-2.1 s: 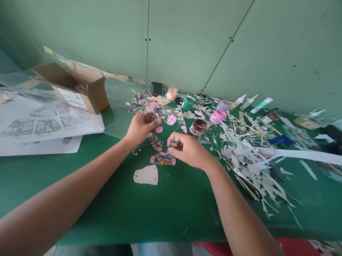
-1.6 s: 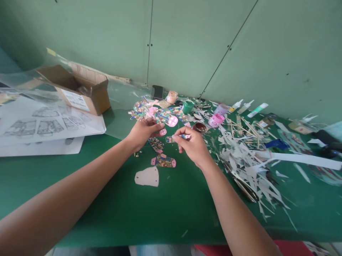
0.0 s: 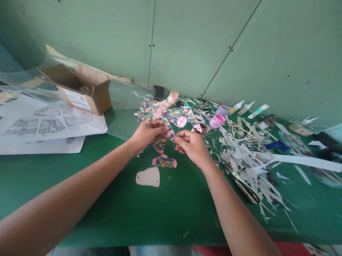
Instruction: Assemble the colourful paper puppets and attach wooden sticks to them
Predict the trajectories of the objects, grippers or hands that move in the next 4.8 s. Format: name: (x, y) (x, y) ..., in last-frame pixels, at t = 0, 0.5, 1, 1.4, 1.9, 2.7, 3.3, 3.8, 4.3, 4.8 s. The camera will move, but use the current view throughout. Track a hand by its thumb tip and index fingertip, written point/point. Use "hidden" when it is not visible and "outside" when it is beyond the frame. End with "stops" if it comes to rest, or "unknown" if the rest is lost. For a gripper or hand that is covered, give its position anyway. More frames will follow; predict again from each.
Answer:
colourful paper puppet body: (159, 113) (161, 114) (160, 115) (159, 114) (161, 115) (161, 116) (149, 106) (144, 102) (144, 104) (155, 110)
patterned paper puppet limb with pink tip: (174, 138) (174, 136) (174, 135) (175, 134) (175, 136) (174, 136) (178, 125) (177, 121) (175, 123) (171, 129)
small brass paper fastener: hidden hidden hidden hidden hidden hidden hidden (141, 153) (157, 147) (172, 131)
left hand: (172, 128)/(165, 128) (172, 129)/(166, 127) (175, 134)/(167, 133) (174, 132)/(167, 131) (177, 136)/(168, 133) (176, 137)/(166, 134) (169, 123)/(159, 123) (165, 118)/(155, 118) (167, 120)/(156, 120) (167, 127)/(163, 129)
right hand: (172, 137)/(174, 140) (174, 134)/(175, 137) (174, 135)/(175, 139) (174, 136)/(173, 138) (174, 135)/(175, 140) (174, 135)/(174, 142) (177, 133)/(176, 139) (145, 156)/(140, 155) (159, 147)/(156, 149) (173, 133)/(172, 133)

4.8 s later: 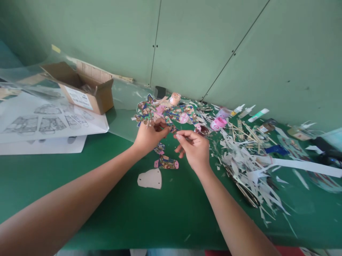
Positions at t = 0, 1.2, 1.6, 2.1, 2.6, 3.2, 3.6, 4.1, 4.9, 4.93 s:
colourful paper puppet body: (159, 111) (165, 118) (165, 117) (165, 117) (163, 118) (164, 121) stops
left hand: (170, 129)/(166, 130) (174, 135)/(169, 137) (174, 135)/(169, 136) (177, 135)/(170, 136) (179, 135)/(169, 138) stops

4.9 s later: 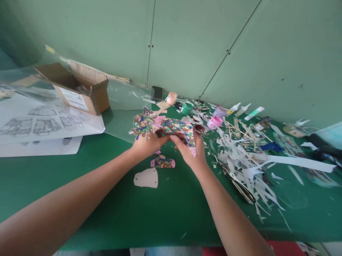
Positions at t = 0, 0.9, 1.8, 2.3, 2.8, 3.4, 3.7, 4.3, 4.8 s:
colourful paper puppet body: (158, 122) (158, 144) (153, 157) (153, 160) (152, 152) (153, 152) (152, 152) (153, 130) (152, 121)
left hand: (172, 135)/(164, 138) (172, 140)/(173, 145) (176, 144)/(176, 142) (178, 152)/(179, 146) (177, 140)/(175, 141) (177, 150)/(176, 144) (179, 144)/(176, 143) (171, 136)/(168, 136) (175, 137)/(169, 137)
right hand: (172, 136)/(173, 131) (174, 135)/(177, 142) (182, 138)/(179, 136) (182, 141)/(178, 139) (181, 139)/(178, 138) (180, 139)/(180, 138) (182, 141)/(183, 143) (177, 136)/(177, 139) (177, 134)/(174, 135)

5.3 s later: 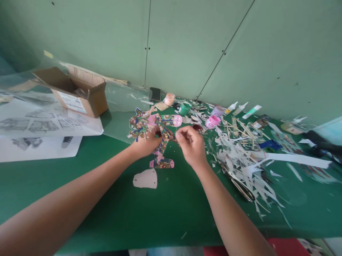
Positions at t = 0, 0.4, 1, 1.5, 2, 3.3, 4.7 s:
colourful paper puppet body: (151, 122) (160, 123) (175, 111) (152, 107) (132, 103) (140, 114) (129, 110)
patterned paper puppet limb with pink tip: (162, 146) (168, 153) (187, 144) (177, 133) (162, 119) (173, 120) (164, 114)
patterned paper puppet limb with two pink ends: (162, 164) (162, 164) (162, 164) (162, 164) (168, 167) (172, 137) (161, 147)
wide paper puppet piece with white back and punched holes: (145, 179) (145, 179) (145, 179) (145, 179) (145, 179) (145, 179) (147, 169)
left hand: (172, 136)/(168, 137) (164, 142)/(163, 141) (169, 128)/(163, 134) (164, 119)/(155, 130) (153, 113)/(146, 120) (158, 122)/(154, 128) (149, 114)/(146, 124)
right hand: (177, 132)/(178, 137) (170, 138)/(172, 137) (188, 126)/(188, 131) (182, 130)/(178, 132) (162, 160)/(163, 156) (171, 139)/(171, 138) (151, 175)/(147, 164)

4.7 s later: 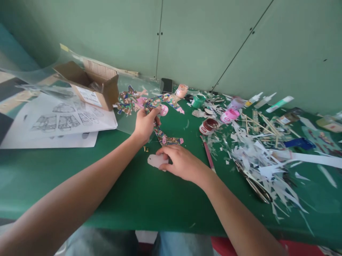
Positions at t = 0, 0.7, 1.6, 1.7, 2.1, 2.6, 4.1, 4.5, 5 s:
colourful paper puppet body: (141, 102) (145, 103) (157, 108) (157, 108) (153, 105) (163, 111) (164, 112) (140, 98) (137, 98)
patterned paper puppet limb with pink tip: (176, 106) (179, 111) (187, 116) (187, 116) (187, 114) hidden hidden hidden hidden
wide paper puppet piece with white back and punched holes: (158, 161) (179, 143) (187, 137) (186, 136) (186, 136) (183, 135) (185, 135) (177, 111) (174, 105)
left hand: (160, 107)/(157, 117) (164, 113)/(161, 123) (174, 117)/(166, 129) (174, 118)/(167, 129) (171, 116)/(165, 126) (179, 125)/(170, 133) (183, 129)/(170, 133) (164, 108)/(156, 117) (160, 103)/(154, 113)
right hand: (162, 166)/(158, 156) (178, 145)/(181, 145) (185, 127)/(187, 130) (184, 128)/(185, 127) (185, 128)/(184, 126) (182, 129)/(183, 126) (185, 128)/(182, 126) (186, 128)/(182, 131) (148, 154)/(143, 152)

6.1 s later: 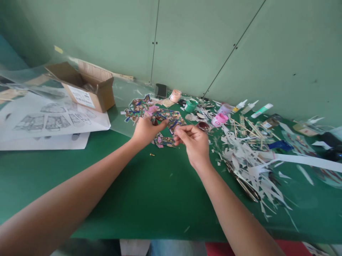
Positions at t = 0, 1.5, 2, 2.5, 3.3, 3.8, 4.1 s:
colourful paper puppet body: (151, 112) (160, 123) (160, 123) (162, 126) (155, 156) stops
wide paper puppet piece with white back and punched holes: (177, 124) (179, 124) (180, 124) (182, 123) (183, 141) (183, 139) (184, 138)
small brass paper fastener: (175, 132) (178, 128) (179, 128) (181, 129) hidden hidden hidden
right hand: (176, 130)/(178, 132) (180, 130)/(178, 130) (180, 130)/(178, 130) (182, 130)/(185, 127) (184, 137)/(176, 128) (187, 134)/(177, 134) (187, 133)/(179, 137)

